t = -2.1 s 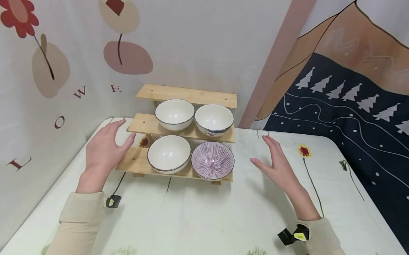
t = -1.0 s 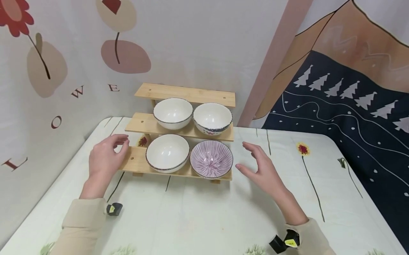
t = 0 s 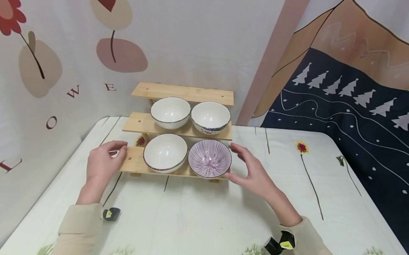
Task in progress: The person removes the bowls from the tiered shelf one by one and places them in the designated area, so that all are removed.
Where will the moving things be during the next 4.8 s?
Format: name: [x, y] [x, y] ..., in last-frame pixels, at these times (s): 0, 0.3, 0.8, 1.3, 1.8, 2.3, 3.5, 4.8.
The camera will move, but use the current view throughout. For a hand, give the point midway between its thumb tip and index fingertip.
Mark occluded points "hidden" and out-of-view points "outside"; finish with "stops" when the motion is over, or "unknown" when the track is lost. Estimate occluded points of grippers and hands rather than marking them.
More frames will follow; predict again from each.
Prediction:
purple striped bowl: [210, 159] [210, 159] [210, 159] [210, 159] [214, 161] [225, 161] [248, 153] [253, 141]
right hand: [223, 159] [218, 160] [211, 159] [210, 159] [214, 161] [226, 161] [250, 155] [254, 141]

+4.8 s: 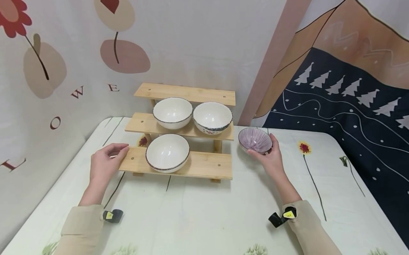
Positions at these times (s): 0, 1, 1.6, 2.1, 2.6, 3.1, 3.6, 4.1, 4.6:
right hand: [256, 141] [254, 144] [258, 146] [262, 150] [263, 155] [260, 158] [252, 161] [247, 161] [238, 159]

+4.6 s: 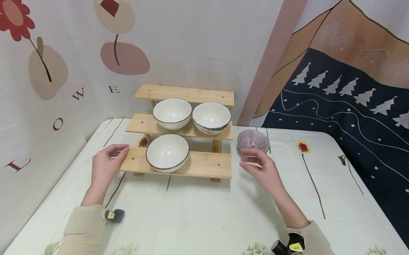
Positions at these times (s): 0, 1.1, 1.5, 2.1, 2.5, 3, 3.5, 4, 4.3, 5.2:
right hand: [237, 158] [205, 156] [193, 156] [180, 154] [175, 154] [172, 152] [169, 151] stops

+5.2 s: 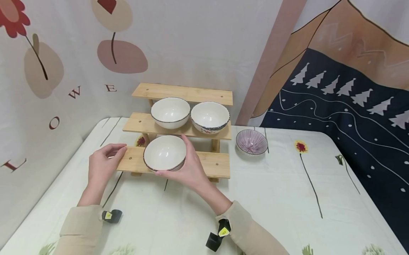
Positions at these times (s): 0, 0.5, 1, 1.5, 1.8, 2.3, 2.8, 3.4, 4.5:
white bowl with brown rim: [165, 154] [169, 155] [176, 156] [187, 157] [193, 157] [202, 158] [211, 159] [224, 160] [264, 156]
right hand: [164, 152] [168, 153] [176, 155] [186, 156] [192, 156] [202, 157] [211, 158] [224, 159] [265, 156]

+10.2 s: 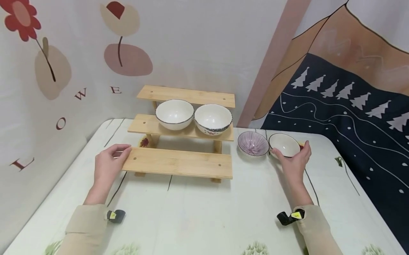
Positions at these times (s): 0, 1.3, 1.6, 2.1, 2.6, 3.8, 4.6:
white bowl with blue pattern: [213, 120] [213, 120] [213, 120] [213, 120] [213, 119] [219, 122] [237, 132]
right hand: [286, 145] [246, 119] [235, 119] [221, 118] [216, 118] [218, 121] [239, 133]

